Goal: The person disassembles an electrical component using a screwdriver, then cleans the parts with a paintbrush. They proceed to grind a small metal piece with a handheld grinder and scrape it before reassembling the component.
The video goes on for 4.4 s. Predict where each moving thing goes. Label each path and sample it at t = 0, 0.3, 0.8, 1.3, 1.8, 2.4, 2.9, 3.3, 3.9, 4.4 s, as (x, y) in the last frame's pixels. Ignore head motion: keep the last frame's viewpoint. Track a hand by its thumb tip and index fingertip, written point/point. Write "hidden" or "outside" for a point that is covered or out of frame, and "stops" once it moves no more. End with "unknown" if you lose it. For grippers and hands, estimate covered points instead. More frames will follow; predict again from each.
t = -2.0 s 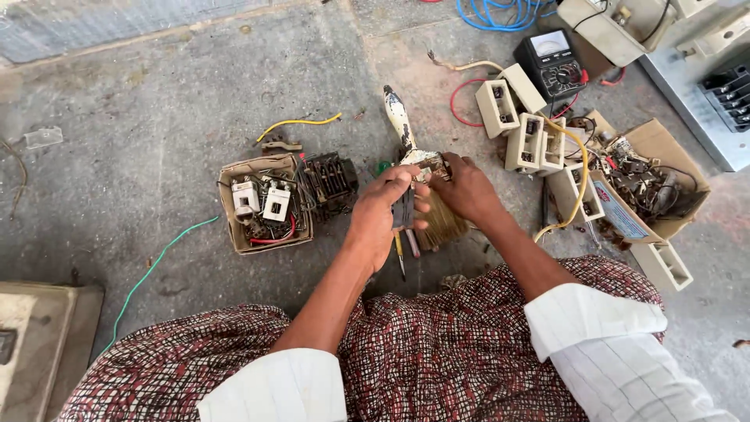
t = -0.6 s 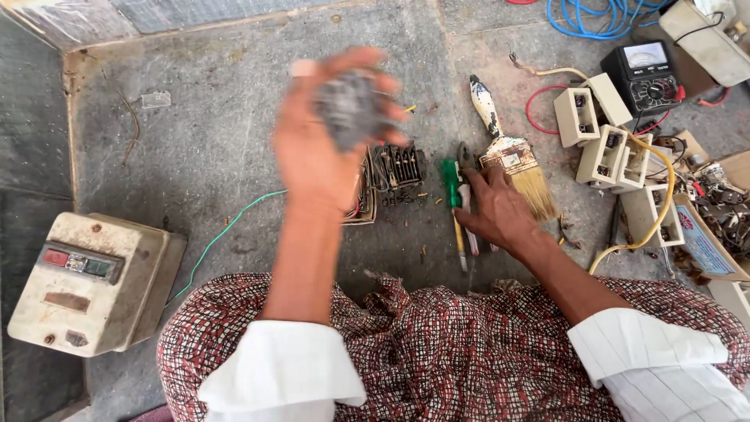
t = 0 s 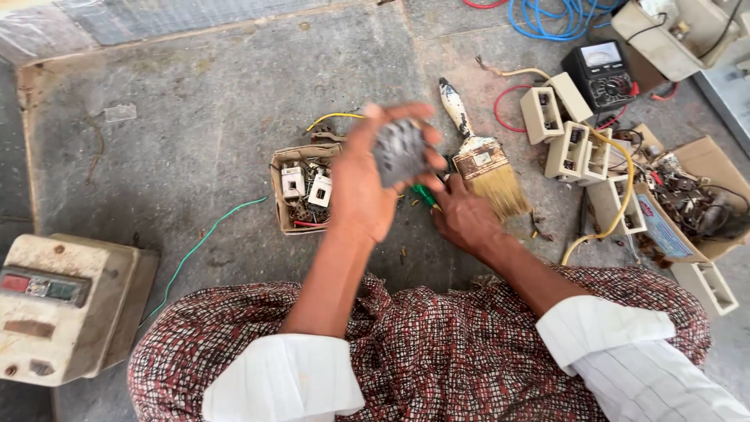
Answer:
gray slotted plastic part: (401, 150) (447, 184) (440, 188) (438, 168) (439, 179) (429, 164) (424, 161) stops
green-handled screwdriver: (429, 200) (450, 189) (505, 159) (558, 154) (489, 191) (496, 174) (451, 193) (450, 182) (443, 178) (450, 174)
left hand: (370, 107)/(424, 114) (434, 148)/(471, 151) (433, 160)/(456, 167) (423, 143)/(448, 141) (430, 147)/(449, 148) (398, 126)/(449, 136) (390, 125)/(444, 132) (386, 125)/(443, 129) stops
right hand: (435, 214)/(435, 186) (452, 205)/(451, 200) (497, 145)/(494, 162) (537, 154)/(532, 153) (481, 193)/(465, 168) (497, 178)/(497, 151) (453, 192)/(472, 203) (451, 190)/(475, 210) (444, 192)/(462, 205) (446, 188)/(466, 206)

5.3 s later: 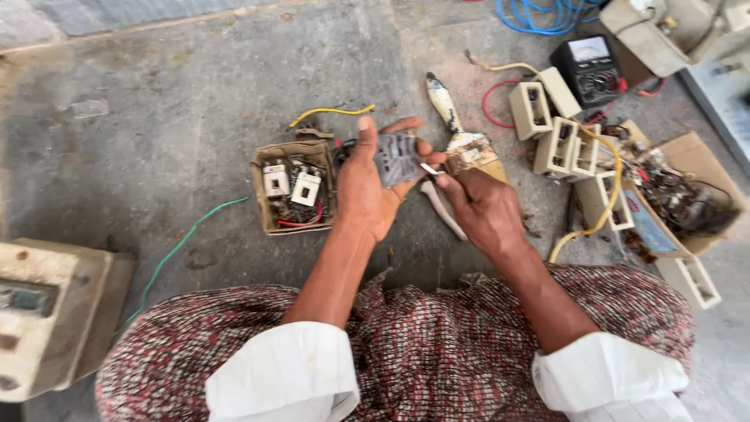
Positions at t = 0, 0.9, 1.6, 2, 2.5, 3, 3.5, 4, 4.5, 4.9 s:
green-handled screwdriver: (436, 175) (418, 184) (502, 205) (506, 202) (435, 182) (416, 185) (437, 168) (429, 171) (419, 190) (423, 183)
right hand: (437, 186)/(451, 196) (429, 183)/(453, 196) (517, 172)/(511, 172) (517, 171)/(507, 172) (448, 185)/(455, 197) (426, 189)/(443, 201) (443, 179)/(458, 208) (434, 180)/(452, 201) (431, 190)/(451, 207) (432, 188)/(449, 201)

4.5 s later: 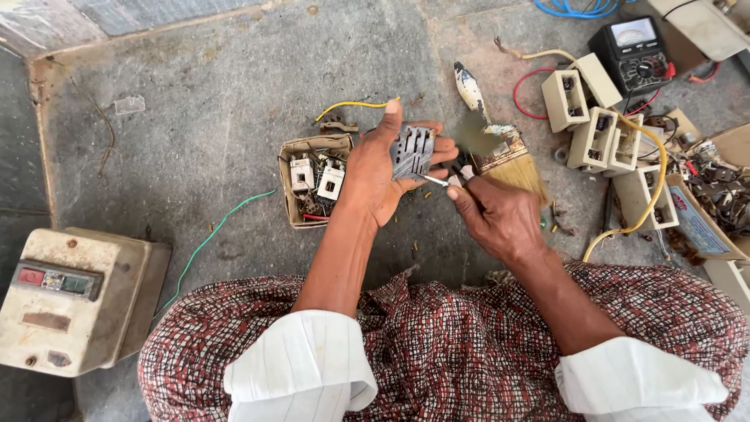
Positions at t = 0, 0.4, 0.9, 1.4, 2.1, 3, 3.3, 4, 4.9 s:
gray slotted plastic part: (412, 152) (416, 157) (423, 155) (424, 145) (425, 148) (425, 162) (426, 165) (436, 141) (440, 147)
green-handled screwdriver: (444, 184) (448, 177) (479, 148) (534, 185) stops
grinding disc with yellow label: (475, 134) (475, 134) (475, 134) (439, 106) (468, 157) (454, 160) (451, 162) (448, 155) (465, 147)
left hand: (390, 102)/(439, 126) (393, 114)/(438, 131) (407, 118)/(436, 129) (391, 111)/(439, 115) (392, 110)/(443, 114) (409, 123)/(453, 122) (414, 128)/(453, 124) (418, 129)/(458, 117) (419, 126)/(454, 105)
right hand: (456, 184)/(477, 201) (458, 182)/(475, 195) (477, 150)/(483, 139) (447, 134)/(458, 112) (447, 171)/(474, 118) (440, 174)/(464, 121) (436, 175)/(461, 121) (439, 166)/(468, 123) (449, 161)/(479, 118)

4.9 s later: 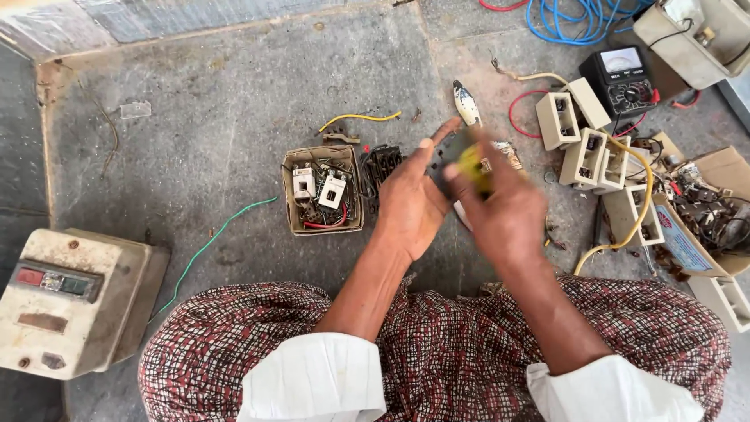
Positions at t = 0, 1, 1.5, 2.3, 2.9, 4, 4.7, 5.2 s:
gray slotted plastic part: (442, 161) (425, 151) (421, 161) (420, 161) (413, 159) (422, 159) (429, 163) (431, 163)
grinding disc with yellow label: (470, 164) (467, 161) (462, 156) (461, 146) (449, 154) (465, 143) (480, 142) (471, 148)
left hand: (422, 141)/(456, 122) (401, 136)/(431, 114) (408, 130)/(440, 126) (400, 134)/(431, 120) (401, 134)/(429, 113) (399, 136)/(425, 119) (404, 137)/(429, 122) (413, 136)/(442, 125)
right hand: (450, 175)/(479, 135) (459, 153)/(481, 123) (450, 155)/(463, 118) (460, 145)/(476, 111) (444, 154)/(467, 112) (463, 146)/(488, 106) (479, 140)/(505, 106) (464, 147)/(492, 113)

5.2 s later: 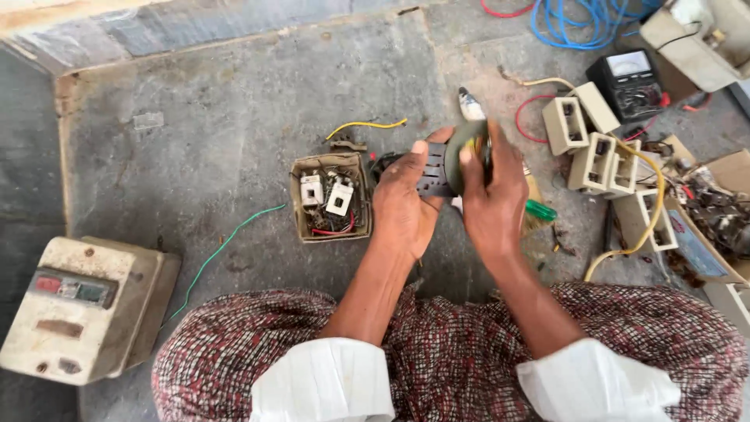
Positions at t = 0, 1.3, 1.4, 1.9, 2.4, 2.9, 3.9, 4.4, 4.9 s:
gray slotted plastic part: (434, 170) (424, 162) (430, 166) (437, 149) (435, 149) (430, 159) (427, 161) (434, 173) (443, 195)
grinding disc with yellow label: (471, 156) (447, 174) (460, 162) (438, 186) (442, 182) (460, 168) (467, 165) (488, 171) (466, 199)
left hand: (415, 144)/(443, 133) (368, 139)/(450, 125) (368, 141)/(452, 126) (350, 139)/(445, 117) (345, 142)/(446, 117) (337, 144)/(441, 115) (415, 151)/(431, 124) (422, 160)/(436, 137) (429, 184)/(446, 163)
right hand: (466, 154)/(494, 120) (431, 185)/(449, 145) (441, 162)/(462, 126) (415, 199)/(437, 158) (421, 195)/(440, 152) (438, 178)/(459, 139) (445, 175)/(465, 135) (473, 179)/(517, 131) (478, 206)/(488, 171)

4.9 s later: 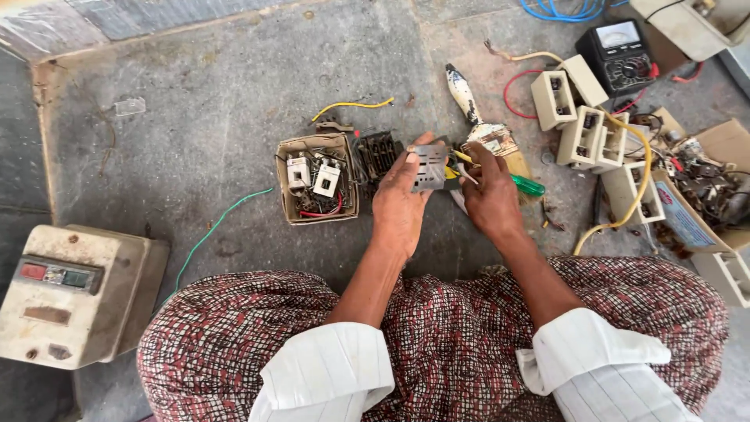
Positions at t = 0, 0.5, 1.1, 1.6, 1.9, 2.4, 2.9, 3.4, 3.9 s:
gray slotted plastic part: (428, 166) (461, 208) (450, 205) (446, 195) (447, 183) (430, 205) (442, 192) (437, 188) hidden
dirty gray rag: (492, 271) (497, 267) (479, 240) (462, 243) (450, 232) (443, 243) (446, 226) (446, 224) (505, 255)
left hand: (413, 156)/(430, 135) (450, 195)/(466, 182) (437, 192)/(455, 183) (437, 188)/(460, 174) (429, 183)/(448, 172) (416, 185)/(438, 183) (413, 179)/(441, 160) (403, 176)/(432, 156) (422, 188)/(434, 174)
right hand: (465, 180)/(473, 143) (484, 238)/(481, 226) (499, 206)/(494, 206) (459, 203)/(460, 194) (443, 207)/(444, 202) (432, 190)/(440, 185) (433, 214)/(437, 209) (434, 215)/(436, 208) (436, 190)/(435, 181)

